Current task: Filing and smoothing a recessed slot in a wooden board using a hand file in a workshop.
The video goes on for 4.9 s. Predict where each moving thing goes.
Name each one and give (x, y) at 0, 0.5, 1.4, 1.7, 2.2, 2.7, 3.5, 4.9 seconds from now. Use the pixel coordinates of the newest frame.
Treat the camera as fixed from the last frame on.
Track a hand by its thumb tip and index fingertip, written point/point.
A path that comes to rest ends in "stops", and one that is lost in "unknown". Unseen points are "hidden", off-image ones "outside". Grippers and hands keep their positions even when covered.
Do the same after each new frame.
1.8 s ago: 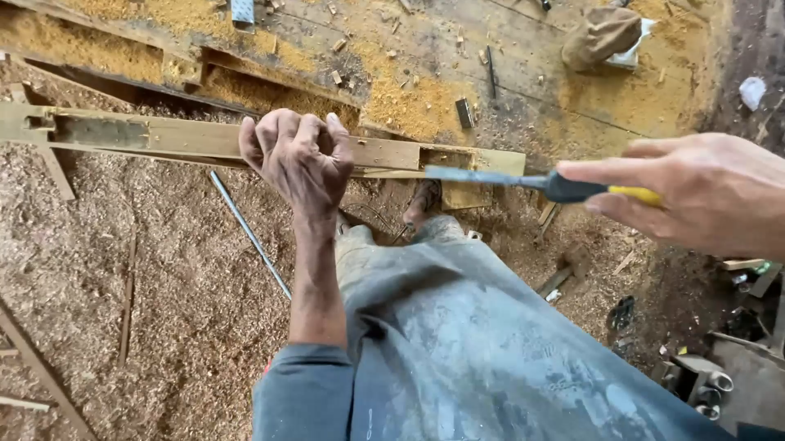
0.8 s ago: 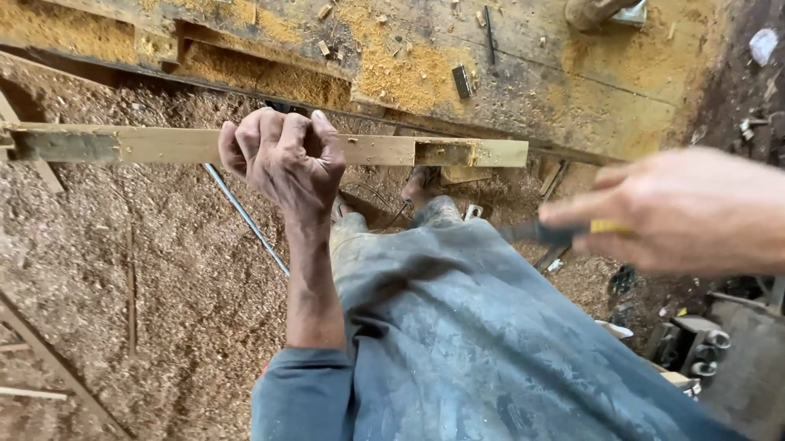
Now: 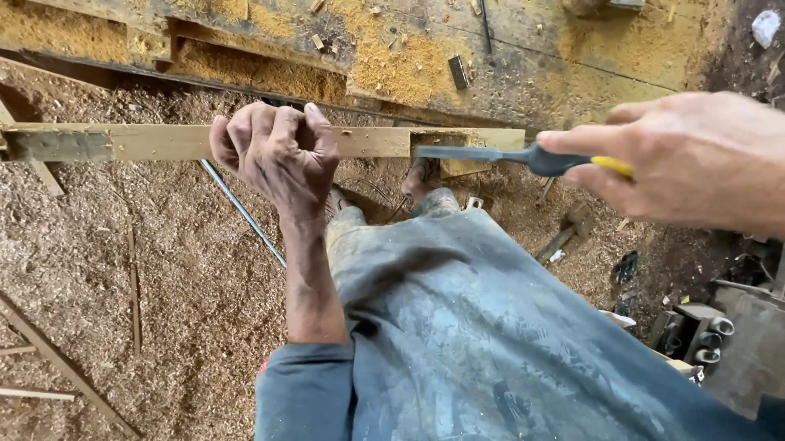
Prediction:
wooden frame with recessed slots: (201, 142) (202, 145) (204, 146) (207, 148) (197, 159) (219, 161) (384, 178) (243, 278)
hand file with black and yellow handle: (534, 157) (547, 149) (584, 156) (575, 151) (559, 163) (571, 80) (350, 311) (310, 365)
left hand: (308, 110)/(300, 124) (308, 113)/(302, 131) (309, 113)/(306, 129) (313, 114)/(312, 130) (304, 122)/(299, 139) (354, 128)/(314, 150) (347, 213)/(416, 156) (358, 303)/(370, 253)
right hand: (579, 189)/(542, 139) (597, 174)/(554, 123) (629, 181)/(599, 134) (618, 176)/(596, 137) (606, 181)/(585, 151) (563, 122)/(550, 104) (329, 321)/(322, 319) (262, 366)/(304, 367)

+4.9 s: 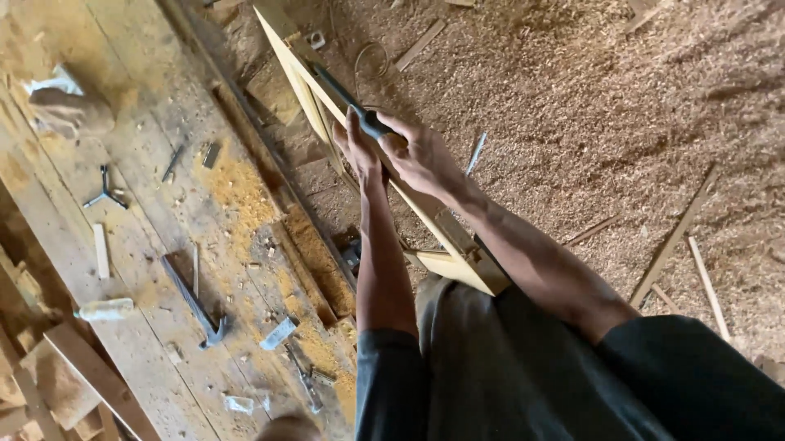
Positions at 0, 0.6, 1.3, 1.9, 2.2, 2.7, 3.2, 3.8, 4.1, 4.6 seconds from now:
wooden frame with recessed slots: (405, 190) (406, 191) (411, 185) (410, 180) (412, 182) (413, 179) (411, 178) (406, 165) (406, 170) (404, 160)
hand file with black and yellow handle: (362, 113) (365, 86) (354, 71) (346, 76) (363, 86) (376, 83) (360, 72) (369, 81) (367, 92) (364, 89)
left hand: (345, 103)/(331, 118) (364, 109)/(347, 105) (378, 121)/(367, 113) (380, 121)/(361, 112) (370, 115)/(363, 109) (369, 95)/(348, 106) (366, 107)/(347, 118) (366, 103)/(343, 109) (359, 112)/(357, 103) (361, 102)/(339, 110)
right hand: (386, 143)/(370, 115) (384, 110)/(369, 83) (362, 98)/(362, 70) (362, 94)/(361, 75) (381, 108)/(375, 86) (396, 102)/(394, 84) (379, 97)/(368, 72) (387, 98)/(379, 82) (389, 110)/(379, 92) (383, 106)/(375, 89)

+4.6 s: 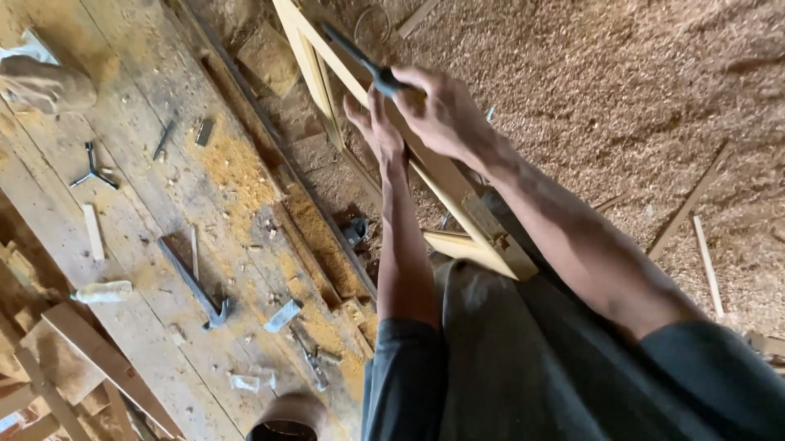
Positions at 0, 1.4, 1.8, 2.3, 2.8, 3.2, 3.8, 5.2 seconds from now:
wooden frame with recessed slots: (417, 149) (420, 151) (415, 136) (415, 137) (412, 132) (414, 138) (416, 138) (416, 162)
hand file with black and yellow handle: (378, 74) (352, 55) (393, 82) (385, 80) (392, 77) (381, 79) (388, 88) (378, 85)
right hand: (400, 93)/(390, 73) (370, 72)/(360, 60) (419, 99)/(407, 83) (410, 99)/(396, 85) (420, 96)/(410, 76) (409, 96)/(398, 81) (409, 103)/(404, 87) (393, 109)/(381, 88)

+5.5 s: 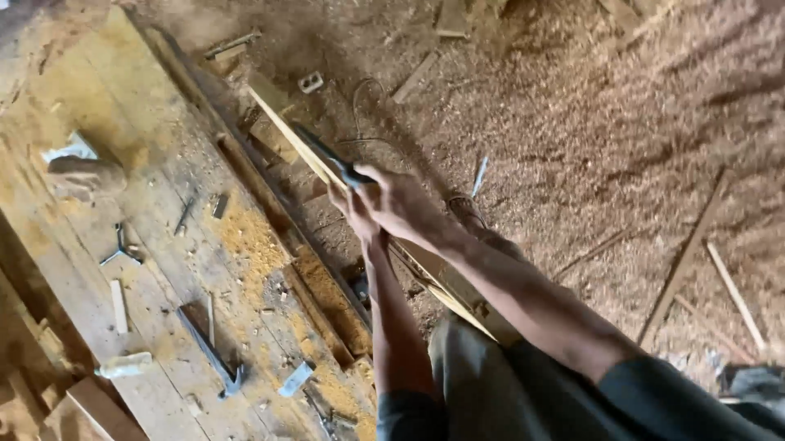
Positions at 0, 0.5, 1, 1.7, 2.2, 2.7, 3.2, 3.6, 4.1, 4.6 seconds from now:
wooden frame with recessed slots: (399, 245) (407, 275) (401, 259) (388, 247) (389, 258) (357, 240) (347, 248) (304, 206) (295, 223) (283, 214)
hand file with black and yellow handle: (345, 170) (340, 173) (343, 169) (325, 179) (313, 176) (515, 188) (471, 239) (442, 222) (326, 150) (331, 96)
left hand: (345, 176)/(324, 182) (342, 187)/(319, 188) (340, 187)/(315, 188) (331, 194)/(312, 193) (334, 203)/(320, 191) (317, 206)/(297, 204) (329, 204)/(271, 195) (388, 286)/(332, 279) (362, 301)/(322, 288) (360, 289)/(319, 286)
right hand: (357, 190)/(352, 175) (350, 200)/(341, 180) (361, 192)/(350, 179) (349, 186)/(343, 184) (334, 183)/(328, 177) (522, 194)/(520, 205) (471, 251)/(476, 251) (444, 234)/(446, 235) (351, 146)/(329, 136) (353, 69)/(330, 76)

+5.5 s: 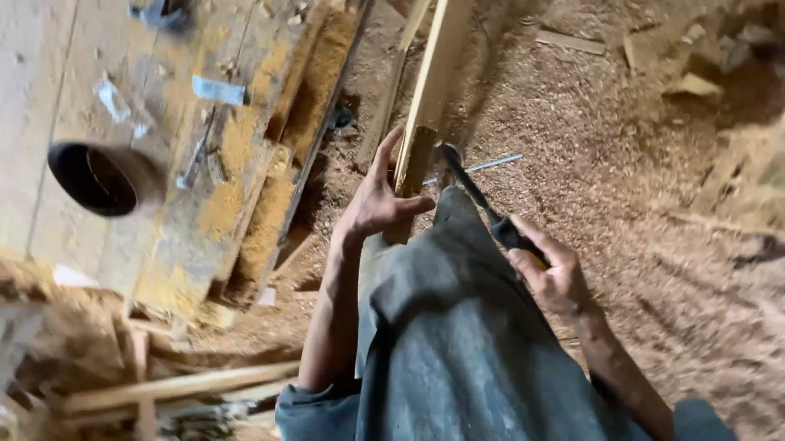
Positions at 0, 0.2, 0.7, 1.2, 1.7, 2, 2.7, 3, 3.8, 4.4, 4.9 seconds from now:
wooden frame with recessed slots: (442, 61) (456, 89) (500, 71) (498, 43) (474, 23) (471, 19) (464, 21) (477, 25) (495, 28) (509, 51) (513, 53)
hand file with black and yellow handle: (494, 220) (487, 244) (539, 294) (485, 286) (490, 257) (495, 240) (481, 257) (482, 235) (452, 263) stops
left hand: (432, 205)/(395, 122) (426, 152)/(414, 120) (467, 136)/(459, 138) (453, 134)/(452, 138) (407, 140)/(413, 146) (397, 127)/(408, 137) (387, 122)/(405, 138) (388, 128)/(408, 147) (435, 135)/(461, 163) (455, 134)/(476, 164) (460, 131)/(476, 164)
right hand: (514, 249)/(515, 213) (494, 273)/(499, 240) (542, 323)/(554, 285) (472, 320)/(495, 293) (480, 298)/(502, 266) (480, 273)/(504, 245) (469, 296)/(492, 267) (465, 269)/(492, 246) (464, 298)/(461, 269) (465, 301)/(464, 271) (462, 293)/(464, 263)

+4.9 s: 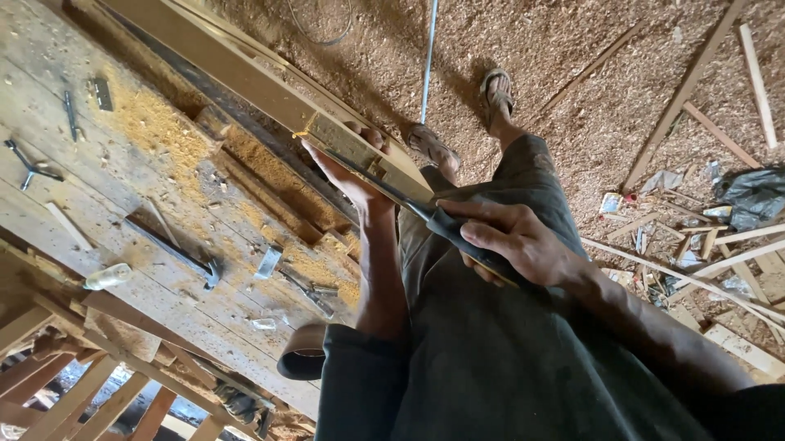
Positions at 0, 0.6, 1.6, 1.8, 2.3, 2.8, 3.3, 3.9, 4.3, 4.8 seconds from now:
wooden frame with recessed slots: (215, 61) (209, 57) (211, 49) (208, 50) (193, 67) (204, 81) (204, 76) (207, 89) (201, 78) (210, 83)
hand file with black and yellow handle: (432, 217) (402, 212) (409, 205) (445, 208) (427, 232) (405, 235) (391, 224) (414, 232) (399, 234) (421, 225)
left hand: (297, 143)/(349, 125) (300, 145)/(351, 128) (312, 141)/(362, 124) (300, 141)/(351, 120) (283, 151)/(335, 134) (286, 158)/(336, 144) (289, 161)/(340, 145) (295, 167)/(346, 151) (298, 163)/(353, 150) (298, 167)/(352, 147)
right hand: (469, 229)/(442, 203) (441, 231)/(417, 207) (443, 215)/(413, 203) (480, 245)/(463, 200) (463, 266)/(429, 236) (437, 272)/(409, 240) (422, 265)/(406, 225) (459, 255)/(435, 229) (435, 251)/(412, 226) (446, 252)/(424, 218)

